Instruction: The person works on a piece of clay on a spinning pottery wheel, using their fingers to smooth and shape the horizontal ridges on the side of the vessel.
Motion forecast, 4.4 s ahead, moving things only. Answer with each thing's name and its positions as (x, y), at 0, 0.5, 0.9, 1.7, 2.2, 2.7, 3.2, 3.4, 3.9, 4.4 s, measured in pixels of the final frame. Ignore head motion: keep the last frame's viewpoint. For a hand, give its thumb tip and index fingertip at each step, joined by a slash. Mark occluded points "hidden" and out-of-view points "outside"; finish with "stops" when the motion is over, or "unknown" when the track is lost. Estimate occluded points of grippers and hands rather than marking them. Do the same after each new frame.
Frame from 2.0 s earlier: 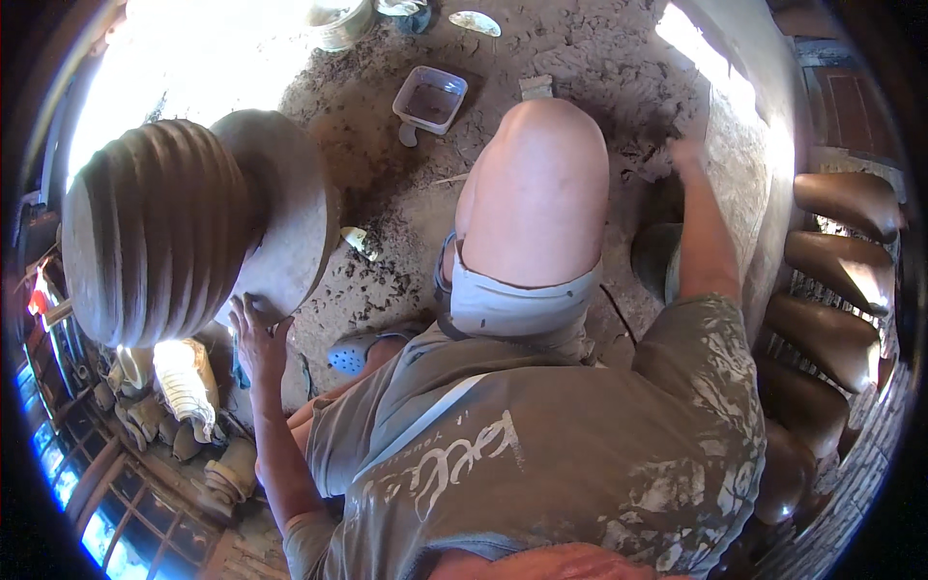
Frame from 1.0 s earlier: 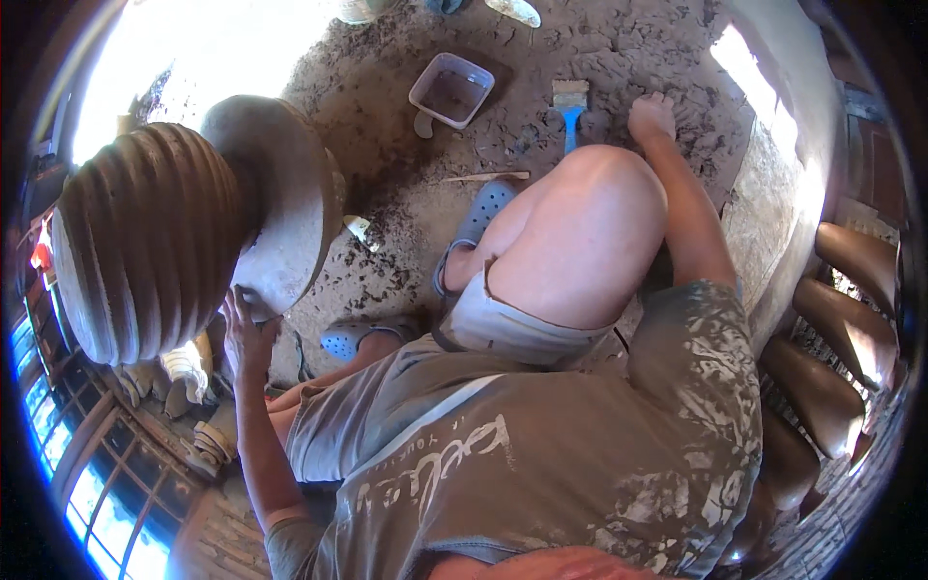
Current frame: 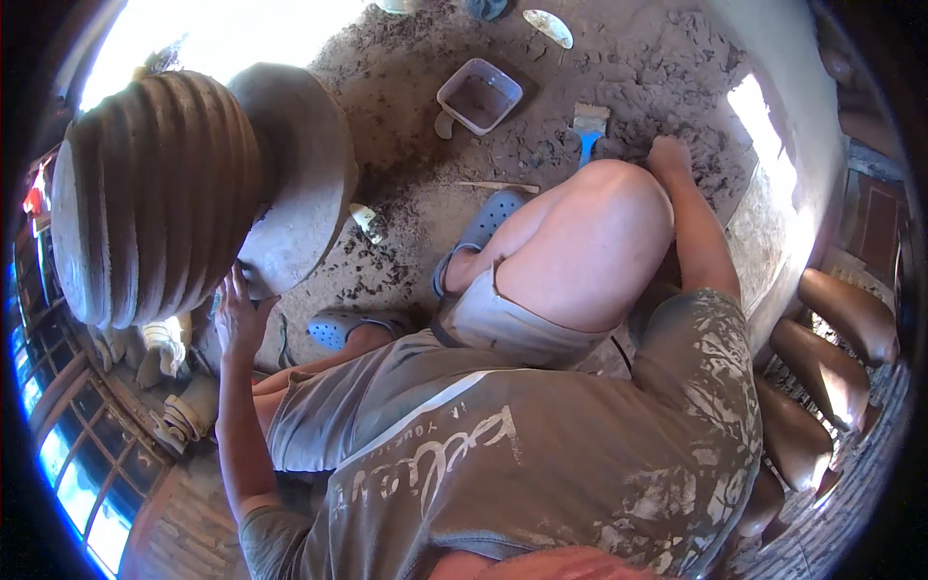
ridged clay vessel: (160, 197) (160, 197) (160, 197) (180, 200) (160, 258) (160, 258) (160, 258) (160, 258) (160, 258) (150, 244)
round pottery wheel: (293, 174) (293, 174) (287, 189) (261, 228) (252, 256) (252, 256) (252, 256) (252, 256) (262, 241) (272, 209)
small lump of clay: (251, 278) (253, 283) (260, 278) (303, 281) (340, 284) (325, 290) (333, 288) (318, 283) (249, 262) (243, 258)
left hand: (272, 300)/(231, 262) (272, 302)/(236, 270) (284, 295)/(247, 266) (326, 258)/(271, 225) (326, 278)/(353, 267) (309, 281)/(347, 279) (322, 278)/(353, 282) (310, 278)/(337, 272) (291, 263)/(252, 258) (303, 277)/(237, 252)
right hand: (652, 150)/(660, 150) (651, 148)/(662, 153) (650, 152)/(659, 148) (632, 73)/(638, 49) (350, 301)/(337, 275) (322, 298)/(312, 286) (344, 291)/(328, 280) (327, 295)/(318, 280) (289, 246)/(279, 232) (247, 241)/(248, 226)

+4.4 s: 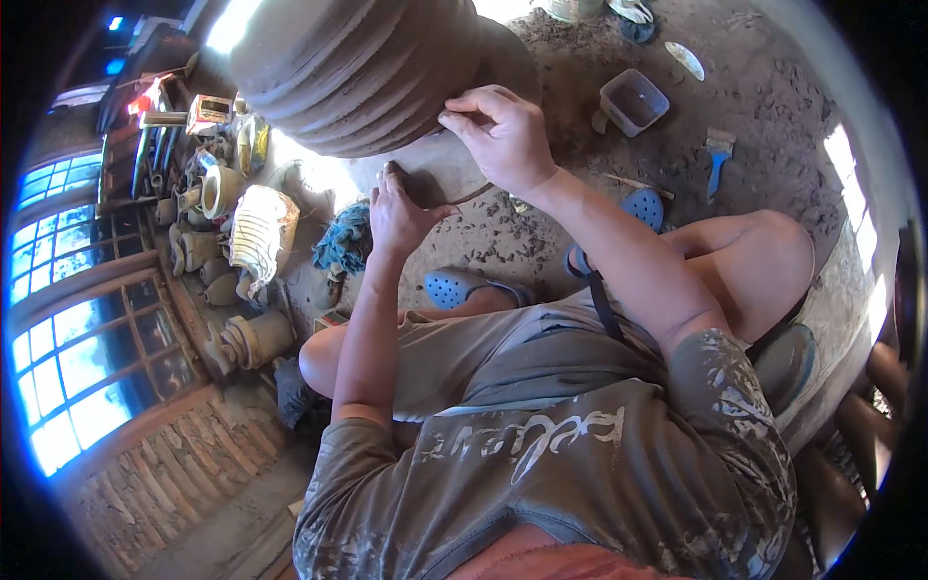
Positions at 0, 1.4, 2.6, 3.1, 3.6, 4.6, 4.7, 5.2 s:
round pottery wheel: (450, 130) (448, 134) (457, 137) (479, 115) (462, 135) (472, 120) (472, 120) (467, 132)
small lump of clay: (396, 173) (407, 178) (327, 180) (333, 185) (336, 182) (456, 197) (429, 189) hidden
left hand: (453, 209)/(391, 167) (454, 213)/(404, 174) (373, 165)/(319, 156) (377, 167)/(325, 159) (370, 164)/(338, 156) (447, 182)/(463, 191) (411, 168)/(426, 170) (440, 132)/(376, 123)
right hand: (448, 120)/(454, 107) (479, 77)/(469, 56) (487, 67)/(475, 55) (449, 143)/(448, 107) (478, 57)/(475, 64) (470, 196)/(463, 181) (479, 163)/(479, 148) (474, 95)/(474, 86)

